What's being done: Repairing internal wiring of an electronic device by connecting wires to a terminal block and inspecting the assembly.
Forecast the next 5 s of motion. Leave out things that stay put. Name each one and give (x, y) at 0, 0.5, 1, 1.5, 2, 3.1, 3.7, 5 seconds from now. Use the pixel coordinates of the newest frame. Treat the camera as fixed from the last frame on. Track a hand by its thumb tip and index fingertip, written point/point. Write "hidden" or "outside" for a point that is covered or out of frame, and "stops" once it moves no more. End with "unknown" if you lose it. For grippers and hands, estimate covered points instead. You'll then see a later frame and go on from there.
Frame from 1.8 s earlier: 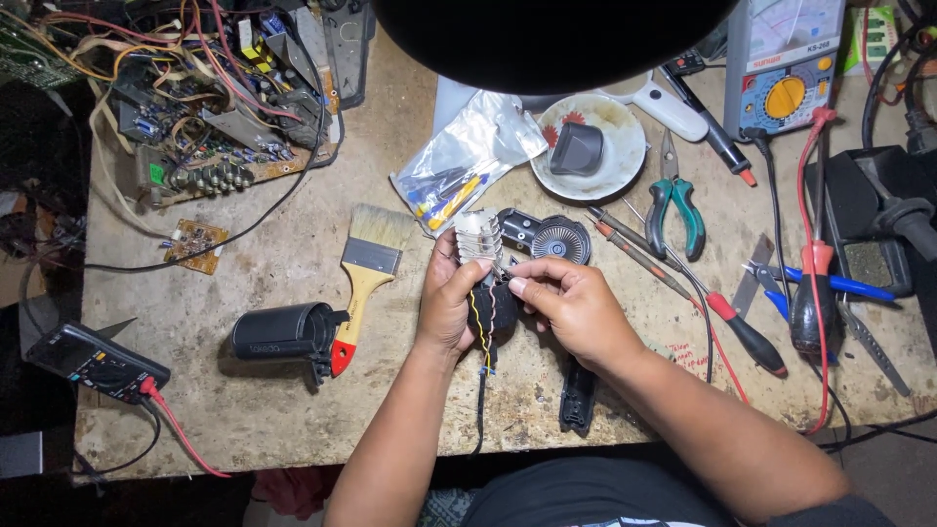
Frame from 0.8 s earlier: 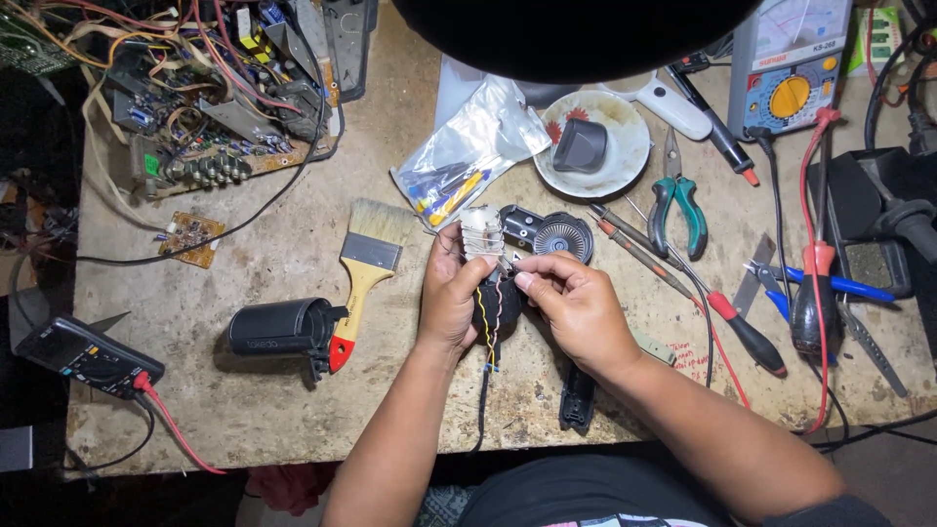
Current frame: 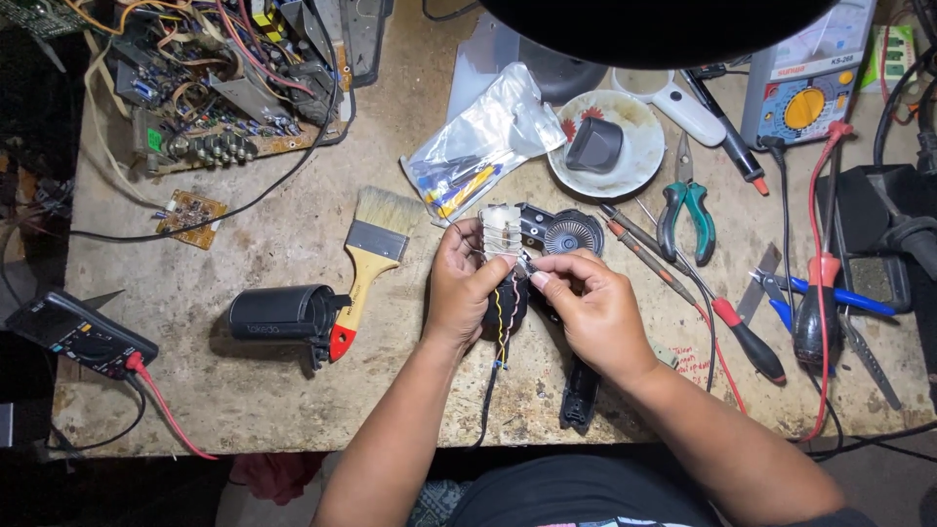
left hand: (515, 256)/(486, 223) (513, 263)/(477, 226) (518, 277)/(483, 237) (516, 284)/(487, 239) (515, 282)/(488, 242) (516, 280)/(491, 233) (515, 281)/(487, 234) (494, 263)/(489, 224)
right hand: (537, 273)/(535, 262) (543, 285)/(538, 265) (529, 273)/(519, 264) (523, 273)/(518, 264) (526, 274)/(527, 272) (525, 276)/(519, 262) (528, 276)/(522, 277) (525, 289)/(516, 275)

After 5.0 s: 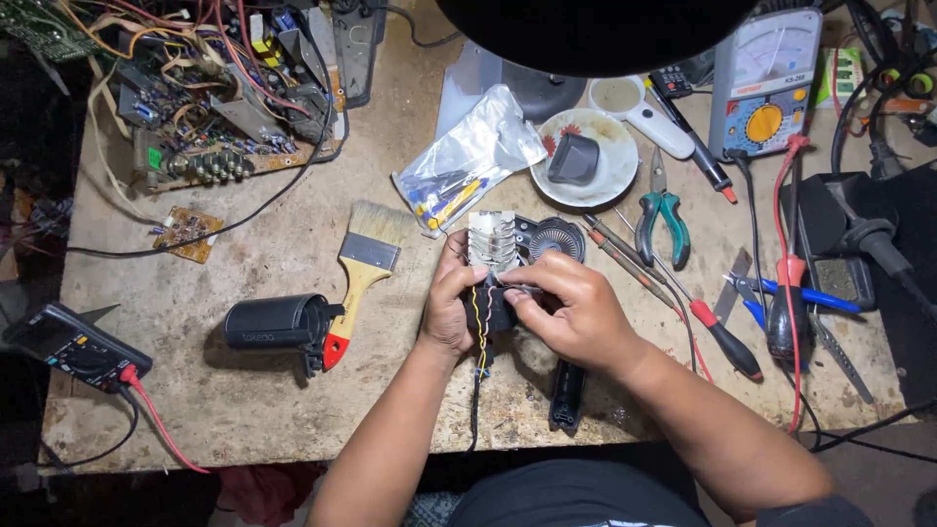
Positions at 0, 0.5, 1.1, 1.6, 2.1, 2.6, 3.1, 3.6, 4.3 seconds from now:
right hand: (513, 291)/(504, 278) (520, 302)/(500, 277) (521, 286)/(516, 271) (522, 284)/(516, 269) (524, 289)/(520, 275) (520, 283)/(518, 271) (524, 284)/(519, 280) stops

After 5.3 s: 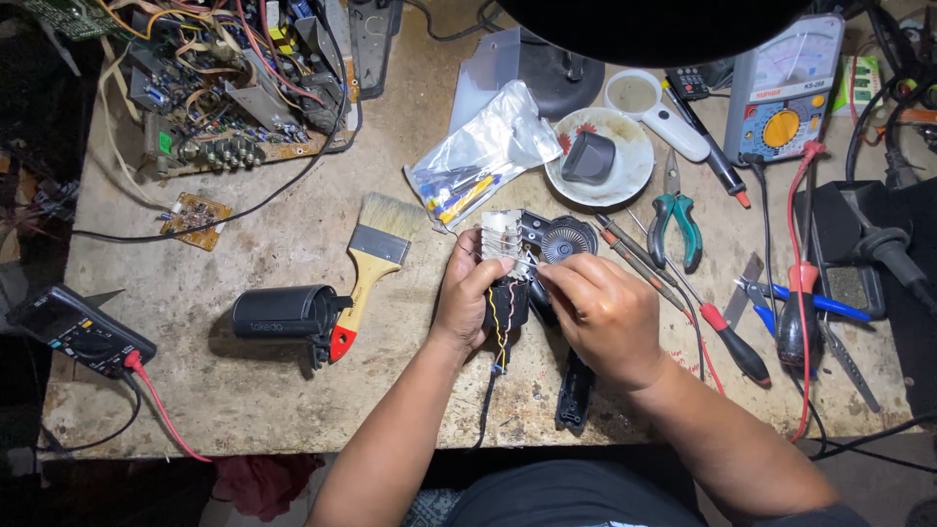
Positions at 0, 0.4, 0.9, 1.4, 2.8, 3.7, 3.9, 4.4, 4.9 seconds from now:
right hand: (548, 277)/(543, 274) (551, 279)/(543, 275) (549, 277)/(540, 273) (540, 276)/(535, 264) (528, 285)/(526, 274) (527, 287)/(523, 279) (529, 289)/(525, 281) (530, 290)/(523, 277) (535, 294)/(527, 279)

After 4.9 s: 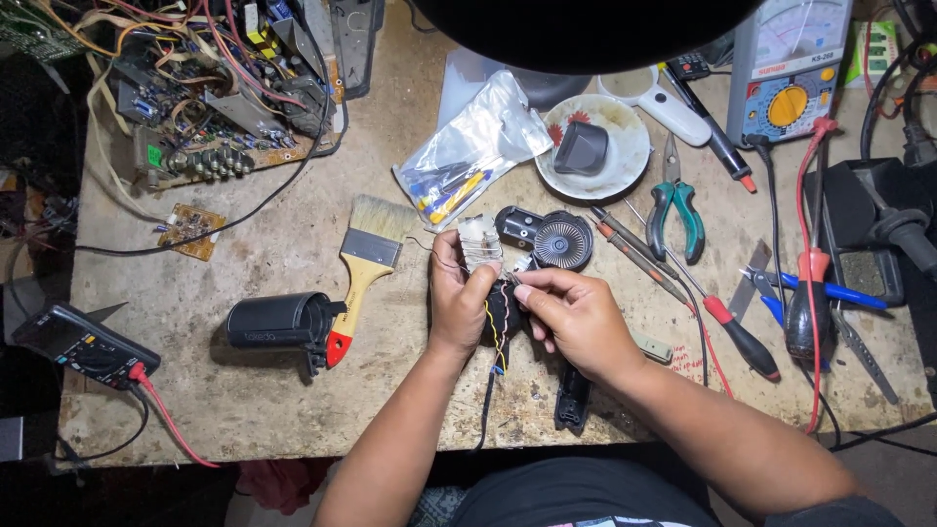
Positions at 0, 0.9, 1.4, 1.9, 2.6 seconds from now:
left hand: (496, 265)/(477, 240) (495, 267)/(475, 243) (497, 266)/(472, 244) (483, 266)/(465, 236) (494, 290)/(467, 243)
right hand: (527, 296)/(519, 280) (521, 288)/(514, 277) (522, 284)/(518, 275) (541, 281)/(531, 270) (513, 285)/(514, 287)

